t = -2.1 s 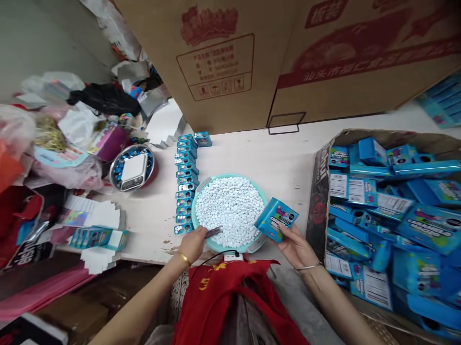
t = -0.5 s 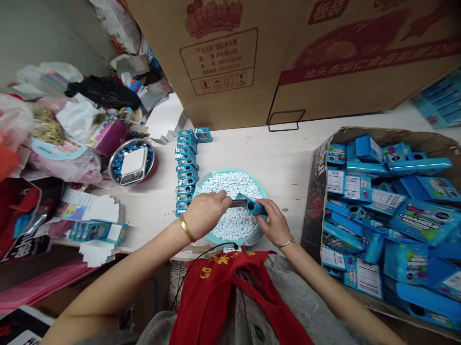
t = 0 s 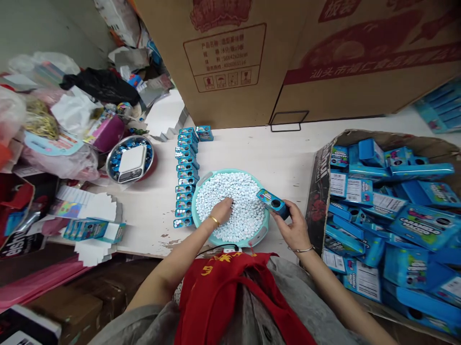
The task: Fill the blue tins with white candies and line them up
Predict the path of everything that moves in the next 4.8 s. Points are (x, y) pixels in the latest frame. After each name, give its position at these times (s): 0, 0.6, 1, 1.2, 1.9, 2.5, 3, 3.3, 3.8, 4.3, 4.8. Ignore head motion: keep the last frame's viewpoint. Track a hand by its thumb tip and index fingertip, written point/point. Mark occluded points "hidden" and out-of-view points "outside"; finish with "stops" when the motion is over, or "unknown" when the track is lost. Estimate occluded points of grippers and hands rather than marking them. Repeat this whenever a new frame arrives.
narrow metal scoop: (232, 202) (238, 207) (237, 201) (217, 210) (233, 208) (231, 198) (233, 203) (230, 209) (240, 206) (246, 211) (217, 142)
blue candy tin: (273, 203) (254, 206) (254, 208) (266, 205) (261, 206) (252, 208) (272, 205) (267, 206) (249, 211) (242, 211) (214, 147)
left hand: (229, 210)/(233, 206) (228, 213)/(231, 208) (221, 207)/(223, 206) (207, 212)/(211, 212) (225, 215)/(227, 209) (215, 205)/(217, 203) (231, 212)/(236, 207) (223, 214)/(225, 208) (231, 214)/(231, 217) (233, 219)/(239, 204) (209, 150)/(210, 145)
right hand: (275, 213)/(278, 202) (263, 216)/(258, 204) (263, 218)/(259, 205) (273, 215)/(271, 203) (268, 216)/(266, 204) (263, 218)/(259, 205) (276, 215)/(278, 203) (272, 216)/(272, 204) (257, 220)/(252, 208) (253, 221)/(247, 207) (337, 178)/(333, 170)

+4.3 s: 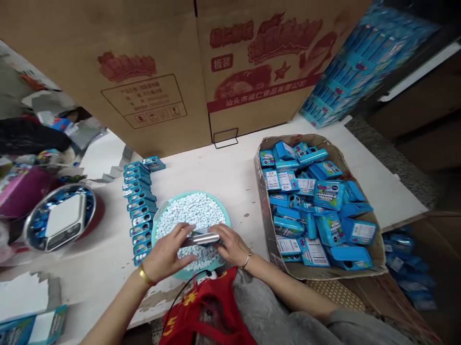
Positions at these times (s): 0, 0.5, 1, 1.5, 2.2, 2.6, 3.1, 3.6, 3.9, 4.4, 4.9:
narrow metal scoop: (204, 239) (165, 177) (153, 170) (176, 262) (196, 237) (195, 238) (194, 237) (196, 229) (195, 236) (196, 238) (179, 251)
blue candy tin: (201, 240) (164, 182) (153, 173) (157, 175) stops
blue candy tin: (272, 180) (272, 180) hidden hidden (222, 218) (215, 229) (211, 231) (225, 223) (229, 221) (211, 232) (222, 225)
left hand: (192, 252)/(195, 233) (159, 187)/(159, 181) (152, 177)/(149, 169) (167, 272)/(173, 267) (190, 250)/(191, 240) (182, 252)/(188, 243) (181, 247)/(189, 239) (192, 239)/(197, 234) (190, 244)/(192, 236) (181, 249)/(190, 241) (170, 258)/(176, 255)
right hand: (215, 245)/(204, 233) (269, 182)/(264, 176) unknown

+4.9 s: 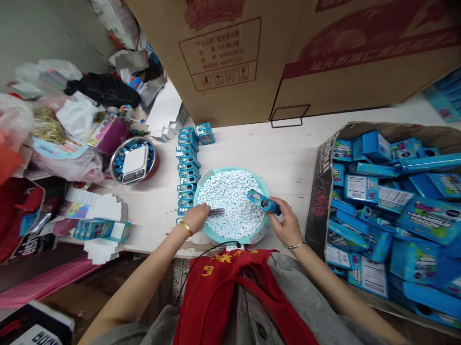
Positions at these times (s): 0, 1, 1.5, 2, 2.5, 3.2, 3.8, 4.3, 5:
narrow metal scoop: (215, 212) (242, 204) (216, 200) (236, 204) (241, 208) (263, 196) (214, 142) (216, 140) (210, 225)
blue candy tin: (263, 202) (252, 205) (264, 202) (275, 201) (253, 207) (258, 201) (211, 147) (208, 140) (207, 145)
blue candy tin: (338, 174) (338, 174) (338, 174) (338, 174) (338, 174) (338, 174) (338, 174) (334, 163) (333, 201)
left hand: (207, 214)/(212, 213) (227, 210)/(233, 207) (207, 203)/(212, 202) (230, 209)/(233, 203) (226, 212)/(230, 210) (249, 204)/(252, 194) (210, 149)/(209, 146) (214, 146)/(210, 140) (203, 231)/(207, 226)
right hand: (270, 212)/(268, 200) (262, 215)/(257, 201) (272, 212)/(270, 198) (280, 211)/(281, 199) (263, 217)/(258, 203) (262, 208)/(262, 193) (328, 170)/(336, 167) (326, 165)/(339, 153) (342, 195)/(351, 187)

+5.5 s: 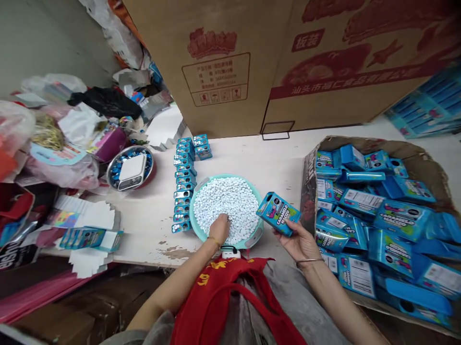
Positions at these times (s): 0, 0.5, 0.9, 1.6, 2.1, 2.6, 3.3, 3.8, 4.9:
narrow metal scoop: (228, 218) (231, 212) (230, 209) (238, 204) (226, 207) (235, 206) (215, 203) (232, 210) (217, 207)
blue candy tin: (278, 214) (273, 208) (265, 211) (256, 212) (271, 206) (261, 210) (259, 210) (272, 207) (258, 212)
left hand: (230, 222)/(230, 219) (233, 216)/(233, 211) (223, 217)/(225, 211) (221, 209)/(223, 210) (228, 212)/(230, 208) (228, 213)/(229, 209) (206, 207)/(209, 207) (228, 215)/(229, 210) (209, 213)/(211, 211)
right hand: (284, 220)/(286, 212) (274, 219)/(278, 210) (267, 219)/(271, 211) (260, 220)/(261, 209) (271, 215)/(279, 208) (266, 218)/(268, 208) (264, 219)/(266, 209) (272, 215)/(279, 209) (262, 220)/(265, 210)

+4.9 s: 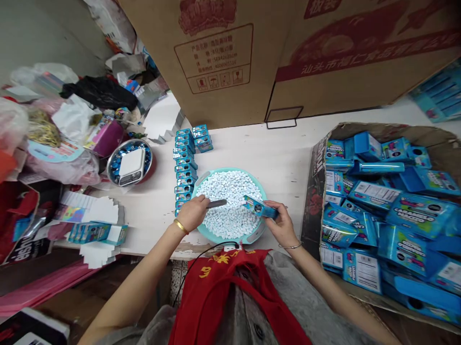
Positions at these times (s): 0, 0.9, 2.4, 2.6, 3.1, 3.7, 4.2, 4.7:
narrow metal scoop: (217, 203) (234, 209) (205, 144) (205, 141) (211, 217) (232, 212) (232, 207) (237, 210)
blue candy tin: (260, 207) (257, 208) (203, 152) (203, 148) (205, 152) stops
blue candy tin: (336, 151) (336, 151) (328, 141) (331, 144) (349, 161) (272, 252) (276, 212) (249, 212)
left hand: (209, 209)/(211, 208) (225, 217)/(227, 212) (201, 152)/(200, 147) (204, 151)/(202, 144) (205, 223)/(207, 221) (233, 214)/(235, 208) (229, 214)/(230, 207) (228, 216)/(231, 210)
right hand: (264, 216)/(267, 206) (262, 219)/(264, 208) (323, 148)/(322, 146) (317, 155)/(321, 145) (360, 157)/(354, 147) (281, 249)/(267, 236) (273, 219)/(279, 207) (254, 218)/(251, 205)

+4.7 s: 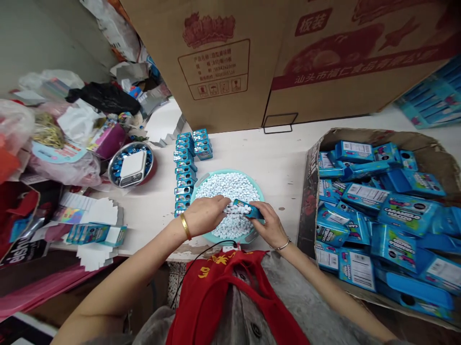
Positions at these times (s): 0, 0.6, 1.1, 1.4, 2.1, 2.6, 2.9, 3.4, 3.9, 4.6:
narrow metal scoop: (235, 208) (214, 204) (230, 206) (234, 207) (217, 210) (229, 210) (235, 207) (238, 206) (230, 206) (236, 206)
blue candy tin: (246, 210) (261, 204) (268, 204) (250, 204) (260, 203) (268, 203) (249, 205) (246, 207) (266, 202) (246, 207)
left hand: (226, 214)/(230, 208) (208, 209)/(211, 207) (224, 211)/(226, 205) (223, 213)/(227, 208) (210, 213)/(213, 213) (225, 216)/(226, 211) (224, 214)/(227, 209) (221, 208)/(223, 209) (230, 211)/(233, 207) (224, 211)/(228, 210)
right hand: (252, 217)/(248, 204) (262, 213)/(263, 202) (268, 210)/(271, 200) (257, 213)/(253, 201) (264, 212)/(263, 201) (268, 211)/(270, 201) (256, 213)/(252, 202) (255, 216)/(249, 203) (268, 209)/(270, 199) (252, 215)/(247, 203)

